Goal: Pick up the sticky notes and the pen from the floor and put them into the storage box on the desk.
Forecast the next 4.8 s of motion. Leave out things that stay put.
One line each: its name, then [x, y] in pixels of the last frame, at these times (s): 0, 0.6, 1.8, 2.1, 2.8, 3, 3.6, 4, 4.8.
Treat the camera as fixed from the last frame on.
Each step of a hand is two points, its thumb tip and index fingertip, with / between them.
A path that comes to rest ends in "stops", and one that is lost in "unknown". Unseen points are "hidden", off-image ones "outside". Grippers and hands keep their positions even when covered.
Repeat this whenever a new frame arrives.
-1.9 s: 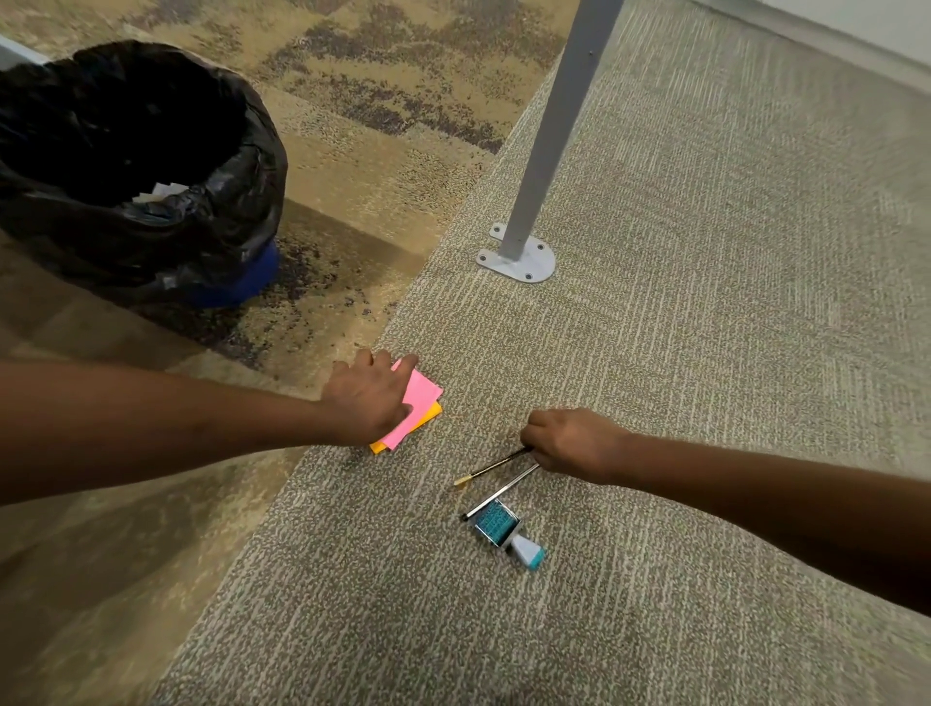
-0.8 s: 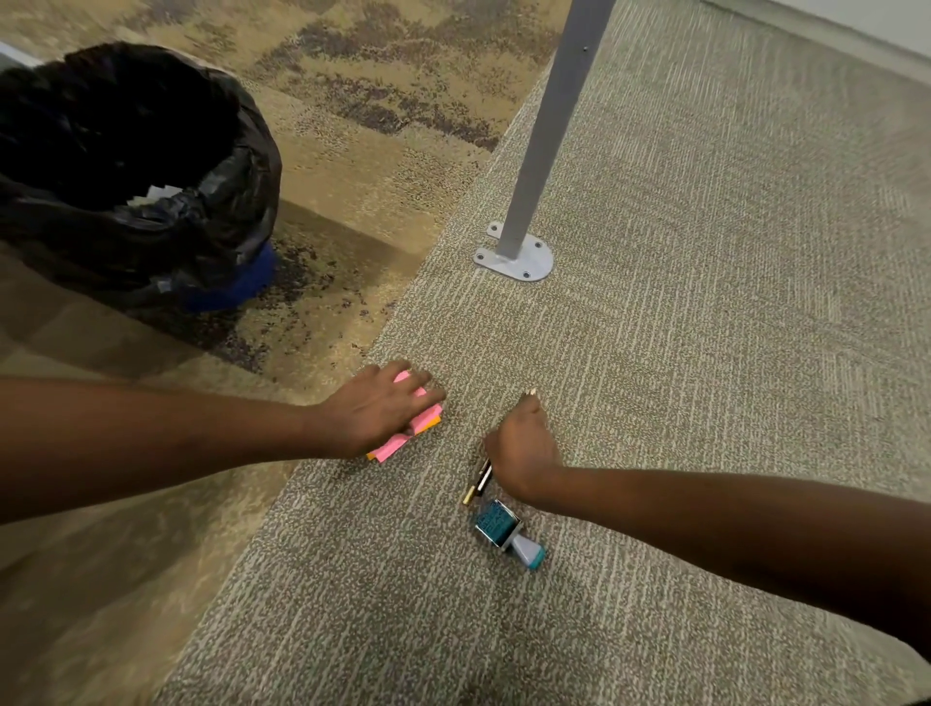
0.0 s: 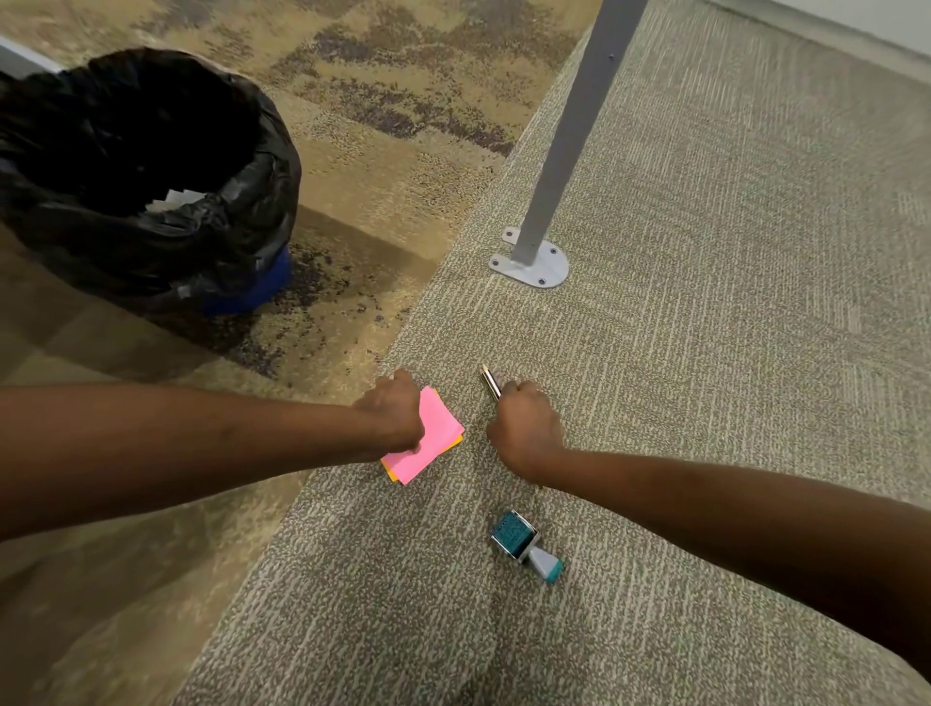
left hand: [415, 452]/[399, 394] [428, 411]/[419, 401] unknown

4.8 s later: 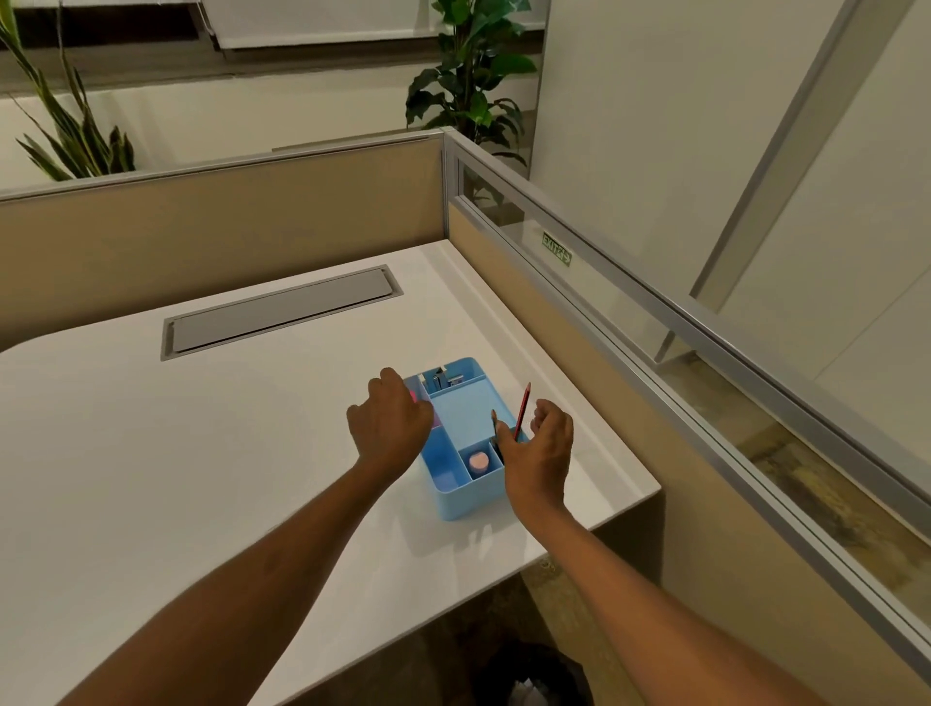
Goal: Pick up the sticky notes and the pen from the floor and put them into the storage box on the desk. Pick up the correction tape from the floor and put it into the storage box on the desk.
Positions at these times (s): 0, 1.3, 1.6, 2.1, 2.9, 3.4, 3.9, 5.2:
pair of dark and silver pens: [503, 434] [496, 459] stops
teal and grey correction tape: outside outside outside outside outside outside outside [440, 583]
left hand: [422, 399]/[398, 390] outside outside outside outside outside outside [406, 618]/[405, 533]
right hand: [499, 422]/[533, 401] outside outside outside outside outside outside [455, 617]/[468, 572]

